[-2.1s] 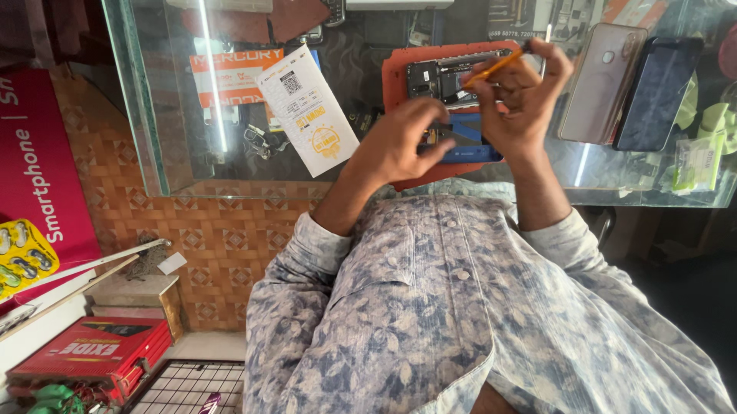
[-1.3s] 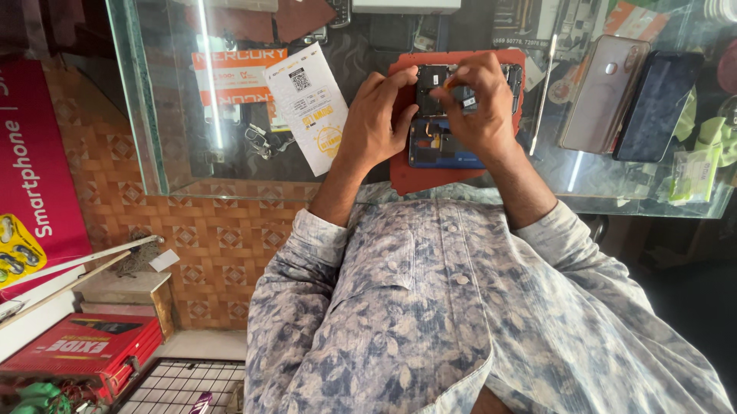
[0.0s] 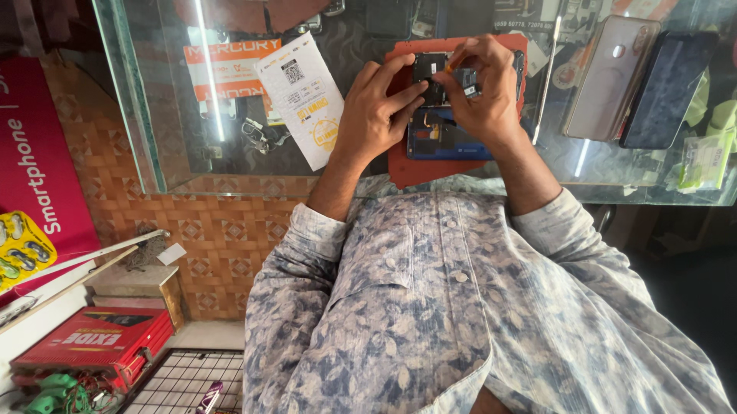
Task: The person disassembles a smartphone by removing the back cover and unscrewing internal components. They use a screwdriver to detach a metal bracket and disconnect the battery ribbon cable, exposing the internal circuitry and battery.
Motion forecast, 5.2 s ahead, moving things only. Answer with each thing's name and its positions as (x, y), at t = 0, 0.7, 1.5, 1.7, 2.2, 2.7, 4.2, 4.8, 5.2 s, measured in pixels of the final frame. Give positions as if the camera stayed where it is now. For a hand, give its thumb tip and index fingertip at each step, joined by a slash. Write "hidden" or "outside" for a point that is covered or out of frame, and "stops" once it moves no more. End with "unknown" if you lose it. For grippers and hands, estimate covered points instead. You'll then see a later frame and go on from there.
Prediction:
orange precision screwdriver: (450, 67) (472, 57) (452, 58) (432, 71) (431, 72) (446, 53) (461, 50) (435, 75) (449, 62)
left hand: (421, 103)/(425, 86) (420, 100)/(418, 74) (415, 101)/(402, 42) (415, 103)/(405, 45) (416, 101)/(400, 40) stops
right hand: (437, 75)/(464, 46) (462, 66)/(503, 33) (434, 63)/(449, 40) (429, 75)/(434, 62) (425, 72)/(430, 59) (434, 60)/(456, 33) (454, 62)/(487, 19) (434, 79)/(448, 56) (424, 74)/(463, 47)

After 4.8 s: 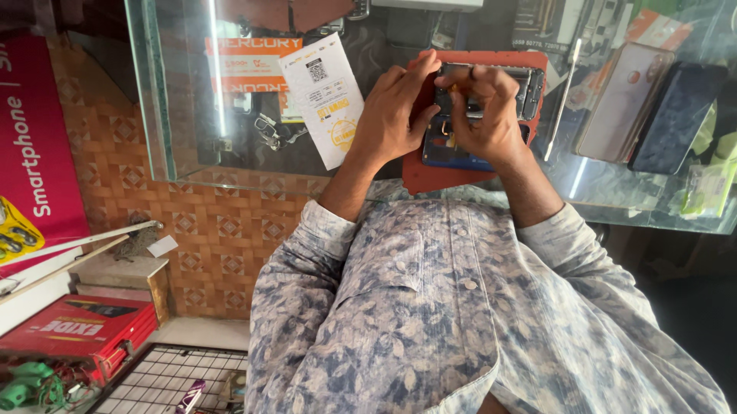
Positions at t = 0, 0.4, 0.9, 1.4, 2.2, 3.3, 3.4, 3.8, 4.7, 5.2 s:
orange precision screwdriver: (459, 86) (472, 75) (451, 88) (458, 83) (456, 87) (486, 65) (484, 65) (500, 66) (480, 66) (454, 85)
left hand: (435, 109)/(430, 51) (435, 110)/(427, 51) (436, 110)/(429, 52) (434, 110)/(428, 51) (437, 111)/(429, 52) (439, 108)/(437, 64) (438, 106)/(437, 77) (444, 102)/(440, 94) (446, 91)/(430, 91) (425, 90)/(417, 88)
right hand: (456, 90)/(476, 69) (446, 84)/(488, 61) (438, 92)/(459, 75) (442, 88)/(463, 65) (446, 95)/(474, 68) (472, 77)/(522, 39) (470, 77)/(520, 42) (483, 76)/(533, 47) (475, 72)/(479, 64) (454, 88)/(459, 80)

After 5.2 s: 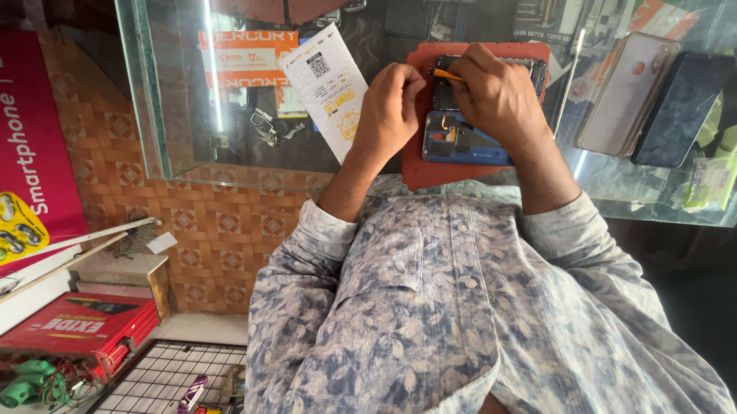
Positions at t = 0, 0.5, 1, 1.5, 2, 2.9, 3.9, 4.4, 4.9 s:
orange precision screwdriver: (451, 76) (503, 51) (518, 51) (482, 46) (457, 59) (450, 55) (457, 89) (497, 61) (510, 62)
left hand: (421, 82)/(413, 80) (460, 120)/(456, 106) (424, 90)/(423, 70) (432, 100)/(432, 54) (433, 101)/(431, 55) (440, 106)/(410, 43) (437, 103)/(417, 41) (435, 78)/(429, 76) (444, 73)/(430, 69)
right hand: (451, 79)/(456, 71) (506, 68)/(503, 58) (504, 58)/(534, 37) (466, 60)/(507, 35) (455, 66)/(474, 56) (442, 63)/(467, 37) (443, 76)/(446, 46) (472, 50)/(478, 43) (488, 55)/(494, 47)

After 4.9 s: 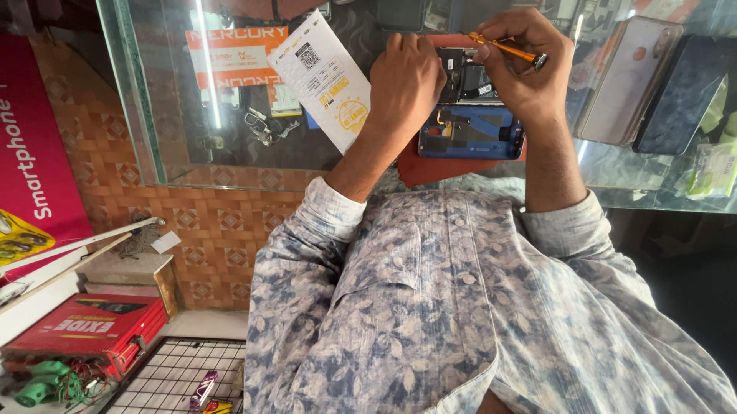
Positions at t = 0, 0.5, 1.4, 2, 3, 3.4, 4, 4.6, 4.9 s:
orange precision screwdriver: (507, 48) (479, 26) (437, 46) (448, 34) (460, 27) (468, 67) (438, 95) (436, 97) (452, 113)
left hand: (439, 62)/(425, 58) (420, 70)/(419, 30) (439, 86)/(405, 19) (440, 86)/(399, 17) (438, 85)/(403, 15) (432, 79)/(428, 37) (433, 77)/(428, 37) (424, 71)/(420, 27) (423, 73)/(418, 25)
right hand: (485, 42)/(490, 34) (460, 39)/(506, 12) (443, 52)/(441, 40) (442, 42)/(468, 8) (456, 39)/(483, 1) (460, 82)/(507, 30) (443, 102)/(458, 82) (439, 104)/(440, 88) (436, 101)/(443, 88)

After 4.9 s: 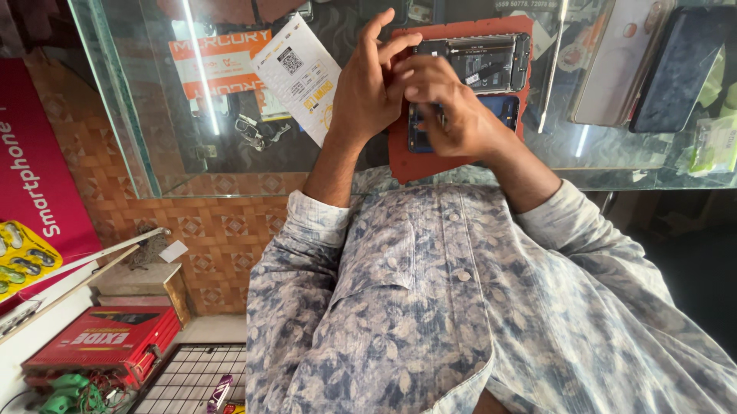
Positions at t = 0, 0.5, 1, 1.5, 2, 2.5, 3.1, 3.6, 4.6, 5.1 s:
orange precision screwdriver: (435, 108) (422, 90) (412, 134) (379, 126) (499, 60) (501, 61) (498, 55) (497, 55) (501, 46) (487, 58)
left hand: (407, 68)/(397, 20) (414, 67)/(392, 14) (410, 67)/(391, 13) (373, 39)/(372, 14) (432, 86)/(420, 34) (423, 104)/(430, 36) (426, 105)/(425, 49) (421, 99)/(416, 34) (427, 101)/(426, 44) (431, 105)/(431, 47)
right hand: (420, 96)/(422, 84) (427, 96)/(426, 66) (421, 113)/(407, 82) (398, 154)/(369, 141) (485, 75)/(509, 45) (477, 64)/(496, 57) (477, 59)/(493, 49) (475, 58)/(493, 49) (486, 49)/(497, 40) (471, 58)/(478, 51)

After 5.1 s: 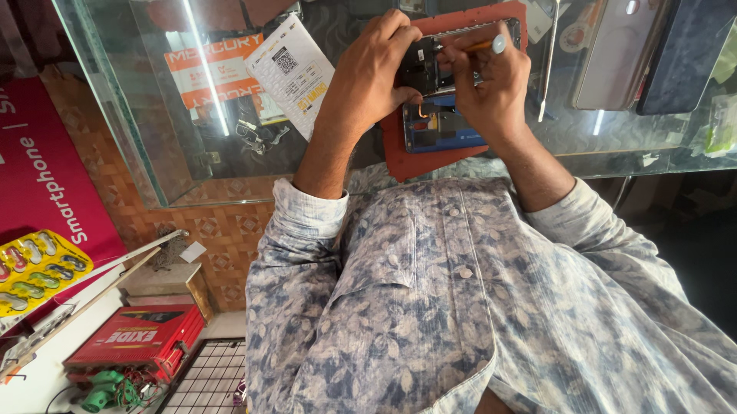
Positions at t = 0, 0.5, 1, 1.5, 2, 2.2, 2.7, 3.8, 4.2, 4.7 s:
orange precision screwdriver: (474, 47) (482, 21) (489, 21) (493, 19) (496, 59) (485, 72) (481, 71) (502, 70) stops
black motherboard cover bracket: (420, 64) (420, 64) (418, 68) (421, 64) (422, 68) (421, 67) (419, 68) (418, 104) (426, 130) (420, 126)
left hand: (422, 99)/(416, 40) (418, 92)/(419, 41) (420, 68)/(417, 39) (422, 52)/(425, 29) (417, 68)/(416, 41) (413, 58)/(415, 37) (410, 55)/(414, 38) (405, 97)/(406, 88) (419, 164)/(423, 156) (423, 159)/(415, 146)
right hand: (459, 49)/(464, 41) (471, 18)/(479, 14) (491, 13)/(497, 4) (499, 8)/outside (482, 61)/(489, 50) (473, 73)/(478, 63) (471, 71)/(473, 67) (499, 65)/(497, 67) (496, 69)/(499, 71) (497, 65)/(503, 66)

